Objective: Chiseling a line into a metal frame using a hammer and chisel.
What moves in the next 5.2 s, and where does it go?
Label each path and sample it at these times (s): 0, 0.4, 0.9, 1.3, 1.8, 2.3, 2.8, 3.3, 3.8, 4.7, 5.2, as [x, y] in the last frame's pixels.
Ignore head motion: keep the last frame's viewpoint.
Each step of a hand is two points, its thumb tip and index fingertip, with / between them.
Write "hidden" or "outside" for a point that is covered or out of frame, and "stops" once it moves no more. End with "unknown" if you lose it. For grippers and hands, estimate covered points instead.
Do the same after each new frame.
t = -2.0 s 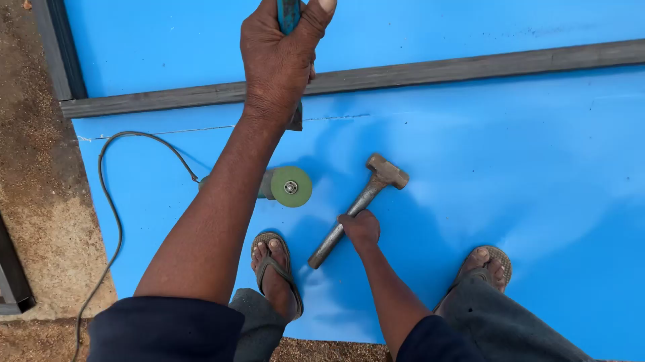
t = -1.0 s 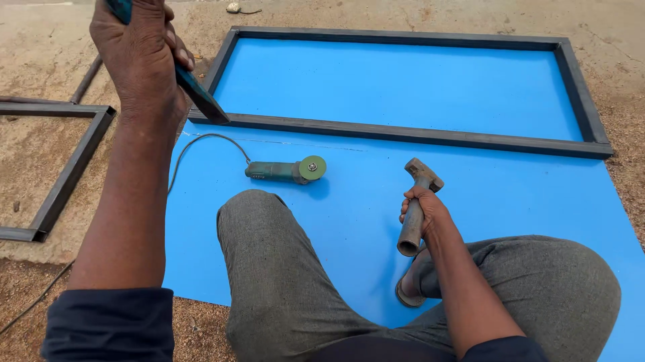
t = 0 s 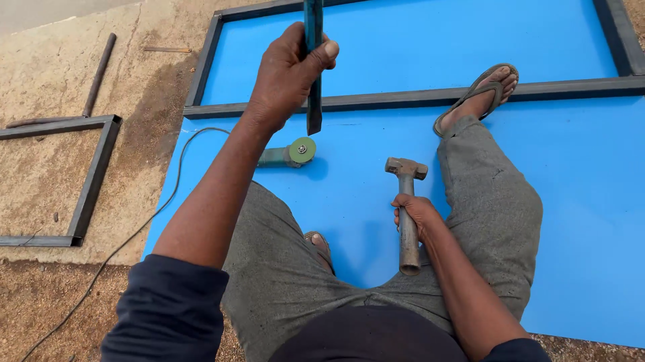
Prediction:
metal-handled hammer: [407, 209] [384, 207] [382, 214] [385, 218] [385, 220] [391, 197] [406, 99] [400, 21] [398, 107] [405, 129] [407, 130]
teal steel chisel: [313, 55] [340, 77] [357, 86] [359, 89] [359, 91] [361, 90] stops
left hand: [333, 39]/[326, 41] [353, 83]/[348, 76] [365, 91]/[363, 89] [368, 94]/[366, 90] [368, 96]/[365, 93] [367, 95]/[365, 92] [367, 94]/[365, 93] [369, 99]/[367, 97] [369, 97]/[368, 94] stops
right hand: [393, 197]/[394, 200] [372, 201]/[377, 202] [372, 201]/[374, 214] [376, 206]/[376, 218] [374, 208]/[382, 218] [375, 195]/[386, 199] [387, 119]/[405, 115] [372, 50]/[393, 39] [382, 122]/[401, 116] [388, 141]/[407, 136] [390, 142]/[407, 137]

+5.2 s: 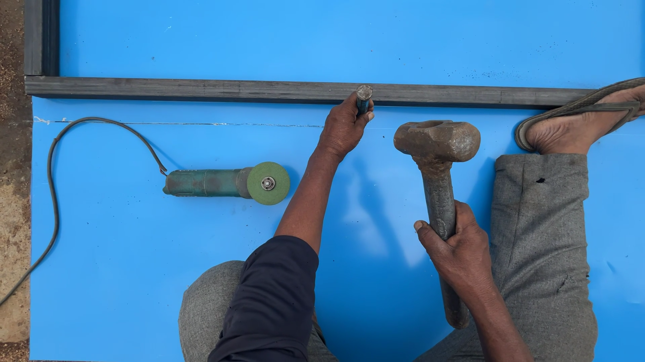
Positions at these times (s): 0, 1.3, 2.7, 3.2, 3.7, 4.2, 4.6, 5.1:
metal-handled hammer: [440, 206] [454, 228] [429, 141] [463, 231] [453, 238] [455, 236] stops
teal steel chisel: [362, 106] [364, 111] [375, 115] [369, 117] [378, 111] stops
left hand: [374, 113]/[371, 108] [380, 118]/[376, 113] [384, 124]/[378, 119] [382, 122]/[379, 117] [392, 118]/[390, 113] stops
right hand: [419, 226]/[438, 211] [431, 239]/[447, 232] [422, 177]/[446, 163] [441, 243]/[459, 234] [434, 251]/[451, 242] [436, 250]/[453, 240] stops

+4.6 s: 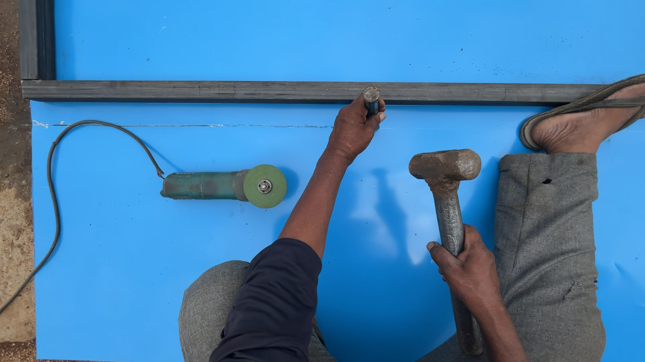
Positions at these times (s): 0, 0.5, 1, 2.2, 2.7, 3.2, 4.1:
metal-handled hammer: [450, 229] [450, 228] [488, 196] [457, 224] [470, 207] [442, 166] [448, 216]
right hand: [431, 245]/[450, 234] [431, 244]/[449, 232] [452, 229]/[476, 226] [437, 238]/[451, 231] [447, 228]/[469, 223] [436, 190]/[455, 176] [429, 233]/[447, 219]

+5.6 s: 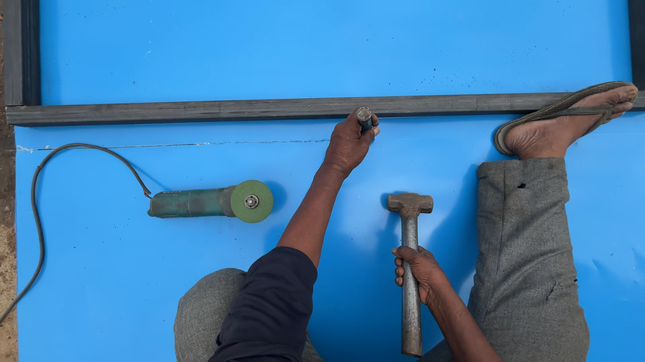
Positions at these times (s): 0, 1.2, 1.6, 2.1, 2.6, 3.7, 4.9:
metal-handled hammer: [410, 263] [619, 222] [431, 192] [453, 235] [483, 209] [461, 235] [500, 213]
teal steel chisel: [366, 124] [375, 131] [350, 116] [370, 124] [375, 126] [371, 120] [387, 121]
left hand: [378, 130]/[375, 126] [384, 136]/[380, 128] [362, 126]/[359, 122] [382, 129]/[379, 124] [387, 129]/[384, 122] [383, 124]/[380, 120] [398, 128]/[392, 118]
right hand: [394, 251]/[402, 253] [555, 172]/[572, 174] [410, 223]/[428, 211] [432, 247]/[448, 240] [454, 236]/[476, 237] [441, 247]/[455, 238] [464, 238]/[488, 233]

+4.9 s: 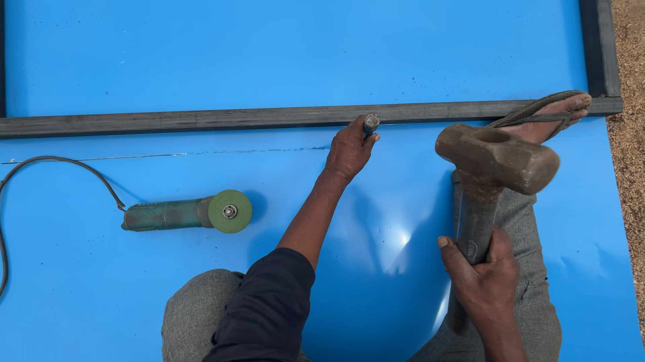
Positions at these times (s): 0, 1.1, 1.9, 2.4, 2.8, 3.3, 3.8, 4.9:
metal-handled hammer: [477, 216] [407, 263] [481, 196] [422, 195] [432, 239] [449, 232] [461, 168] [449, 233]
teal steel chisel: [368, 130] [363, 124] [372, 129] [364, 123] [368, 128] [378, 129] [387, 124] [348, 105]
left hand: [378, 137]/[373, 126] [376, 128]/[372, 124] [384, 134]/[378, 125] [374, 131]/[371, 122] [381, 130]/[377, 126] [390, 132]/[385, 128] [394, 135]/[389, 125] [358, 101]/[355, 97]
right hand: [445, 242]/[467, 236] [389, 261]/[398, 258] [447, 226]/[471, 227] [407, 218]/[426, 204] [415, 250]/[429, 239] [430, 246]/[445, 237] [433, 195]/[463, 188] [430, 246]/[442, 240]

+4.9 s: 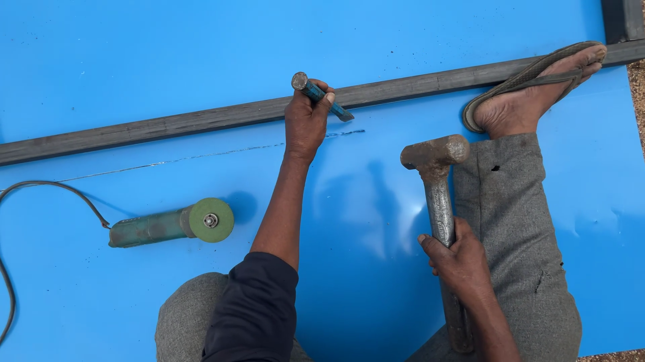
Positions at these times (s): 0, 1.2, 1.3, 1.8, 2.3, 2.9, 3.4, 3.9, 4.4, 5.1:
metal-handled hammer: [442, 221] [496, 196] [429, 168] [452, 218] [452, 218] [436, 182] [458, 210] [460, 212] [429, 176] [467, 217]
teal steel chisel: [321, 98] [370, 119] [367, 118] [358, 117] [365, 116] [372, 118] [365, 112] [371, 115] [368, 114] [364, 112]
left hand: [331, 91]/[327, 88] [382, 123]/[373, 114] [379, 123]/[371, 110] [370, 114]/[367, 110] [378, 118]/[373, 112] [382, 126]/[376, 113] [378, 113]/[374, 107] [386, 116]/[380, 110] [387, 123]/[380, 113] [378, 114]/[374, 110]
right hand: [422, 237]/[436, 229] [442, 222]/[483, 196] [416, 200]/[445, 183] [429, 238]/[451, 231] [432, 239]/[450, 235] [420, 215]/[456, 189] [438, 236]/[460, 223] [439, 240]/[472, 221] [425, 204]/[459, 185] [444, 240]/[472, 228]

